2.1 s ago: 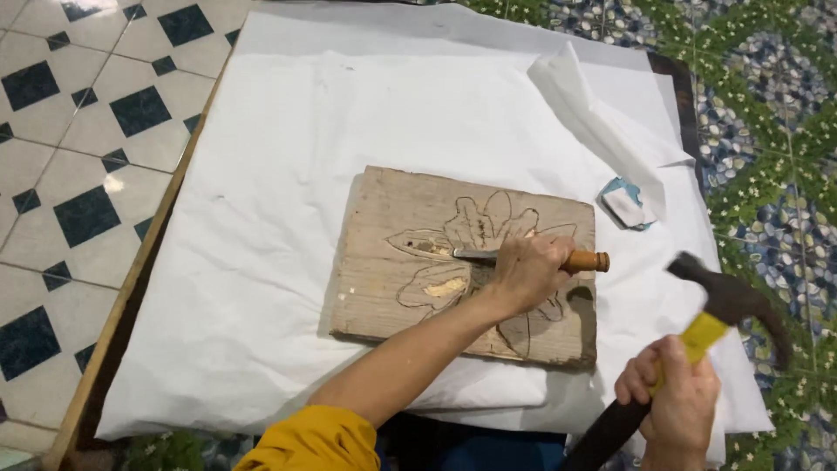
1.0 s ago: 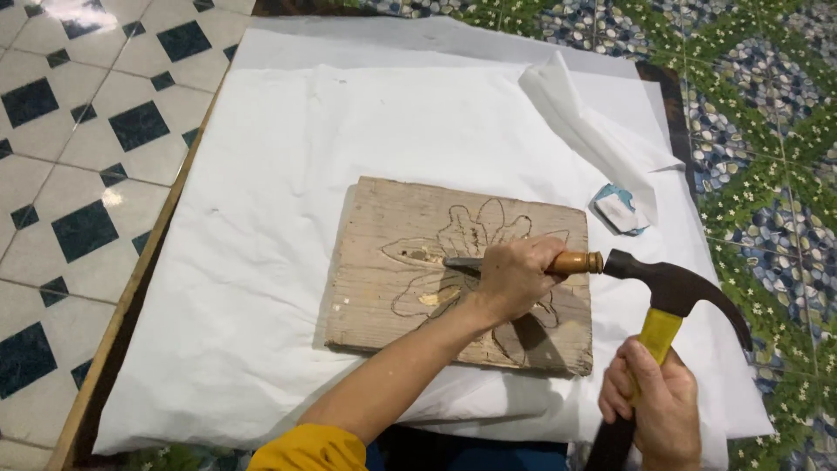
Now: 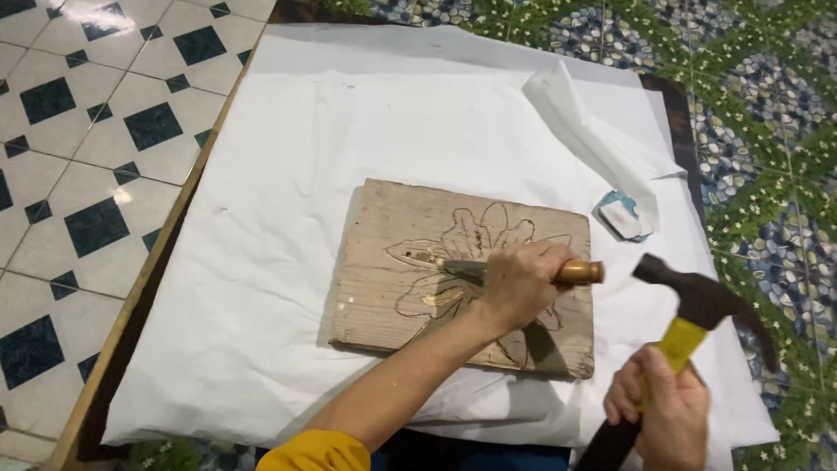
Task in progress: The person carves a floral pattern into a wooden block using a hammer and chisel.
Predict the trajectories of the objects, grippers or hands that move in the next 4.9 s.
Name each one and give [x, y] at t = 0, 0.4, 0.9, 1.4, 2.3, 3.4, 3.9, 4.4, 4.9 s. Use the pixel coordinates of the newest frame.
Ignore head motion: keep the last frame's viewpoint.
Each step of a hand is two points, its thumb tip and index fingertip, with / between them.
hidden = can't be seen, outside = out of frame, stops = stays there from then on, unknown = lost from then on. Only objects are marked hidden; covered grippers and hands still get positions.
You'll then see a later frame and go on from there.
claw hammer with yellow and black handle: [677, 347] [682, 340] [682, 327] [727, 312] [708, 317] [661, 353] [698, 234] [650, 203] [746, 210]
wooden-handled chisel: [526, 270] [533, 261] [533, 253] [533, 250] [533, 256] [532, 277] [425, 250] [251, 289] [348, 245]
white cloth sheet: [432, 237] [432, 237] [432, 237] [432, 237] [432, 237] [432, 237] [432, 237] [437, 237] [466, 231]
left hand: [580, 270]/[561, 263] [586, 270]/[566, 257] [582, 254]/[563, 246] [584, 251]/[561, 254] [584, 250]/[561, 258] [567, 271]/[559, 280] [492, 237]/[488, 227] [297, 254]/[272, 237] [387, 219]/[374, 201]
right hand: [643, 345]/[636, 368] [650, 345]/[640, 362] [648, 334]/[644, 363] [674, 316]/[673, 356] [668, 316]/[668, 343] [641, 338]/[641, 354] [673, 236]/[689, 227] [644, 205]/[655, 197] [734, 215]/[744, 212]

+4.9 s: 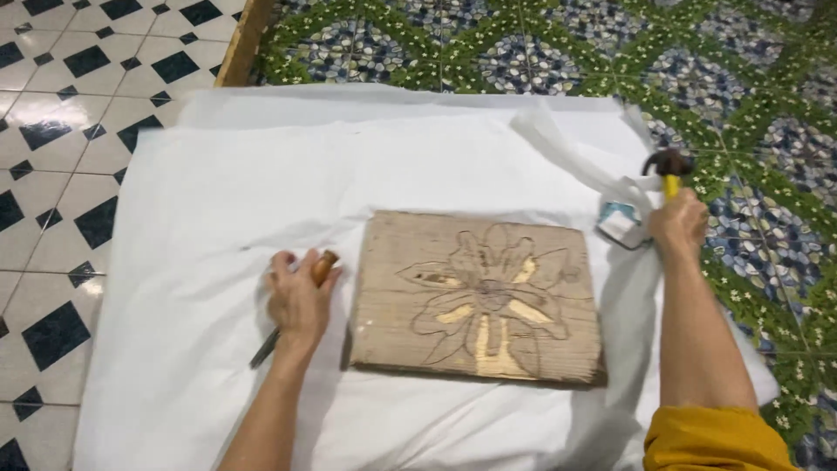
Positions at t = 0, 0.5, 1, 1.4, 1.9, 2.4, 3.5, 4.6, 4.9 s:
claw hammer with yellow and black handle: [672, 203] [693, 305] [626, 315] [627, 324] [575, 348] [592, 320] [617, 385] [659, 406] [633, 373]
wooden-handled chisel: [298, 306] [314, 302] [352, 292] [323, 316] [278, 366] [319, 308] [471, 350] [486, 321] [493, 310]
wooden block with flower carving: [479, 296] [479, 296] [482, 287] [467, 296] [422, 343] [453, 301] [431, 342] stops
white cloth sheet: [412, 272] [388, 275] [394, 268] stops
left hand: [335, 273]/[318, 258] [351, 269]/[338, 264] [386, 261]/[377, 270] [360, 282]/[342, 279] [313, 334]/[295, 348] [355, 284]/[341, 296] [523, 368]/[507, 348] [541, 321]/[516, 319] [543, 302]/[527, 306]
right hand: [663, 210]/[672, 205] [657, 294]/[667, 288] [592, 305]/[608, 307] [590, 321]/[603, 321] [541, 352]/[550, 347] [564, 319]/[573, 312] [592, 377]/[587, 377] [641, 398]/[633, 378] [621, 370]/[612, 358]

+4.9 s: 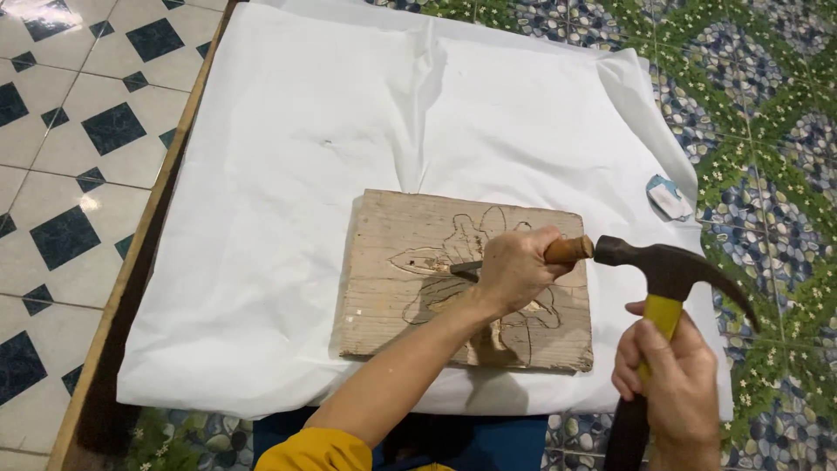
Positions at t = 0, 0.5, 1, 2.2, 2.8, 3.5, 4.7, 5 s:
claw hammer with yellow and black handle: [659, 327] [686, 314] [670, 323] [677, 331] [664, 326] [635, 329] [639, 321] [632, 319]
wooden-handled chisel: [523, 259] [524, 254] [526, 264] [523, 268] [520, 263] [509, 272] [501, 266] [495, 261]
left hand: [576, 256]/[558, 259] [575, 254]/[555, 255] [567, 262]/[561, 260] [569, 270]/[558, 263] [565, 267]/[554, 267] [553, 276]/[540, 282] [550, 269]/[527, 273] [546, 268]/[526, 265]
right hand: [648, 323]/[640, 312] [659, 307]/[652, 308] [650, 312]/[642, 315] [652, 323]/[646, 324] [636, 324]/[629, 325] [619, 325]/[624, 334] [618, 315]/[615, 323] [608, 317]/[608, 327]

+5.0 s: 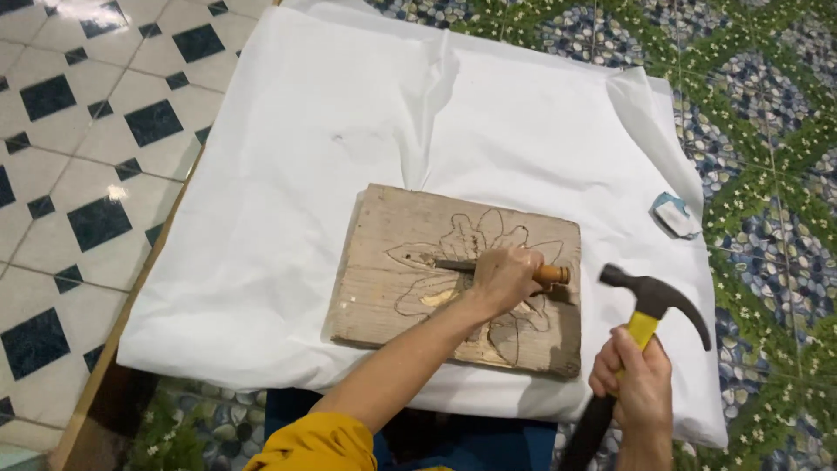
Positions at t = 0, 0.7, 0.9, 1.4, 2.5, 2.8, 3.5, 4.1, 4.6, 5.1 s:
claw hammer with yellow and black handle: [637, 335] [648, 354] [645, 355] [643, 363] [621, 362] [616, 363] [664, 360] [628, 339] [654, 349] [651, 357]
wooden-handled chisel: [505, 270] [535, 283] [533, 282] [532, 292] [526, 288] [526, 288] [524, 283] [513, 278] [515, 271] [528, 271]
left hand: [554, 280]/[535, 276] [588, 291]/[567, 286] [588, 287]/[567, 288] [587, 304]/[565, 300] [576, 297]/[563, 288] [577, 295]/[560, 292] [573, 287]/[560, 286] [542, 269]/[539, 285] [563, 263]/[546, 271] [582, 275]/[557, 273]
right hand: [613, 332]/[612, 342] [628, 350]/[625, 354] [626, 351]/[623, 357] [622, 359]/[618, 362] [600, 360]/[597, 366] [597, 361]/[593, 369] [637, 351]/[628, 355] [615, 334]/[612, 345] [633, 342]/[626, 349] [632, 351]/[626, 357]

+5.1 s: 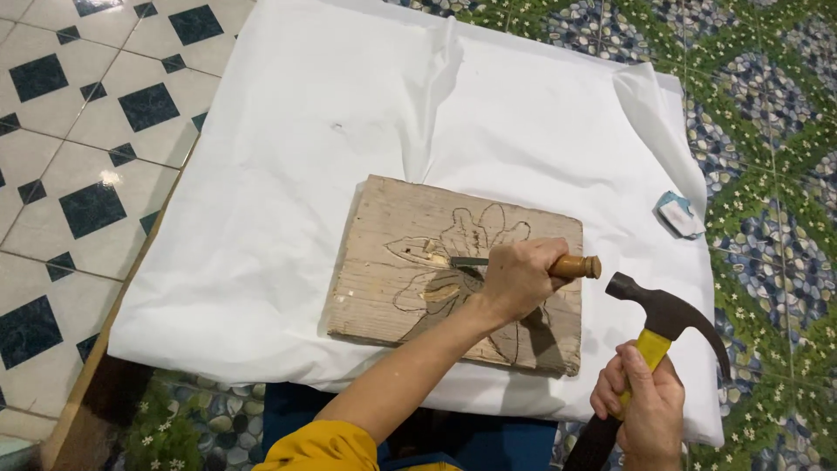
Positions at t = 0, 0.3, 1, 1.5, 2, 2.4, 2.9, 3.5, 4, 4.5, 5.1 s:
claw hammer with yellow and black handle: [647, 353] [682, 354] [642, 325] [636, 318] [654, 322] [663, 327] [653, 314] [653, 323] [665, 331] [664, 314] [613, 322]
wooden-handled chisel: [527, 264] [527, 261] [521, 261] [520, 259] [514, 257] [518, 256] [516, 253] [512, 255] [515, 253] [514, 252] [502, 259]
left hand: [582, 269]/[556, 267] [578, 261]/[559, 265] [568, 258]/[555, 261] [563, 250]/[542, 266] [560, 242]/[543, 258] [567, 247]/[551, 255] [559, 247]/[549, 257] [544, 245]/[539, 259] [562, 245]/[551, 253] [562, 244]/[544, 255] [555, 256]/[531, 267]
right hand: [629, 346]/[622, 352] [655, 341]/[643, 347] [627, 315]/[630, 336] [620, 308]/[625, 328] [631, 312]/[634, 328] [642, 322]/[640, 328] [626, 309]/[628, 331] [634, 316]/[630, 331] [642, 325]/[642, 333] [635, 308]/[638, 323] [597, 315]/[605, 338]

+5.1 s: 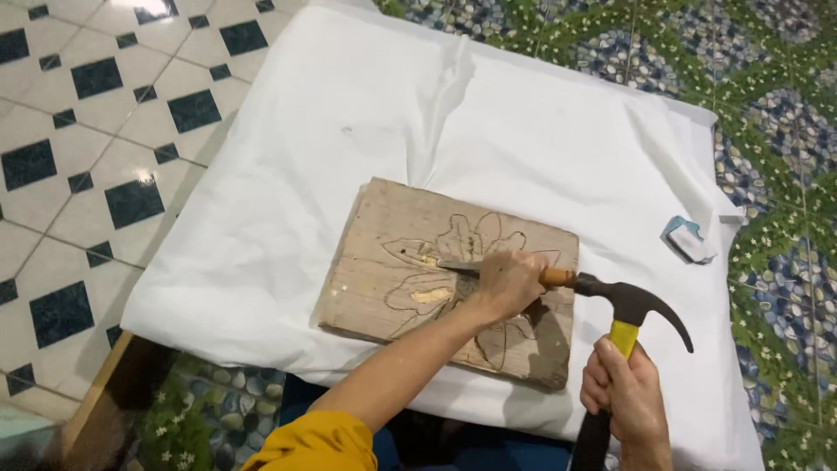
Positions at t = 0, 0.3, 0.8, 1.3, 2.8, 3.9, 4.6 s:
claw hammer with yellow and black handle: [620, 343] [640, 343] [602, 354] [592, 348] [678, 411] [647, 366] [645, 367]
wooden-handled chisel: [510, 272] [509, 263] [312, 242] [326, 264] [545, 300] [547, 295] [533, 288]
wooden block with flower carving: [452, 281] [452, 281] [452, 281] [449, 287] [488, 296] stops
left hand: [564, 272]/[539, 282] [559, 264]/[535, 277] [368, 210]/[347, 214] [367, 247]/[347, 260] [596, 324]/[581, 308] [580, 297]/[574, 307] [567, 289]/[561, 300]
right hand: [603, 334]/[610, 359] [617, 337]/[618, 358] [585, 341]/[575, 327] [578, 327]/[575, 317] [659, 395]/[654, 403] [631, 343]/[636, 363] [634, 349]/[637, 373]

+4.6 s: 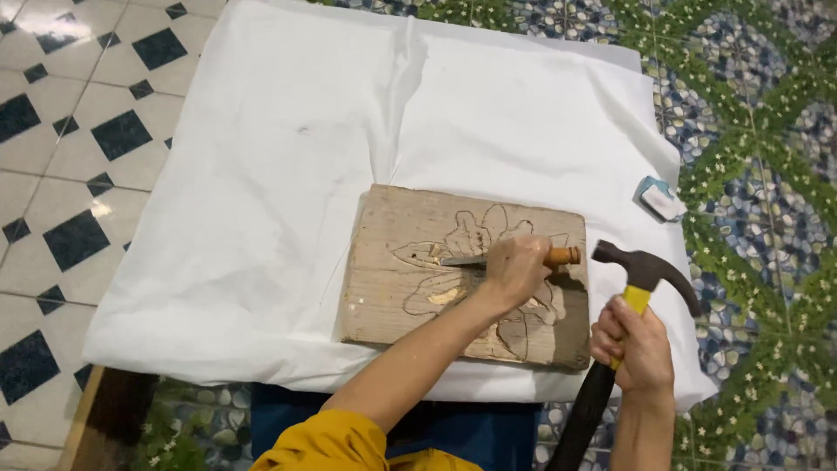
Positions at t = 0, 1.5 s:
claw hammer with yellow and black handle: [629, 314] [669, 338]
wooden-handled chisel: [513, 258] [533, 253]
left hand: [545, 253]/[541, 264] [588, 250]/[564, 260]
right hand: [616, 299]/[622, 321] [647, 325]/[643, 331]

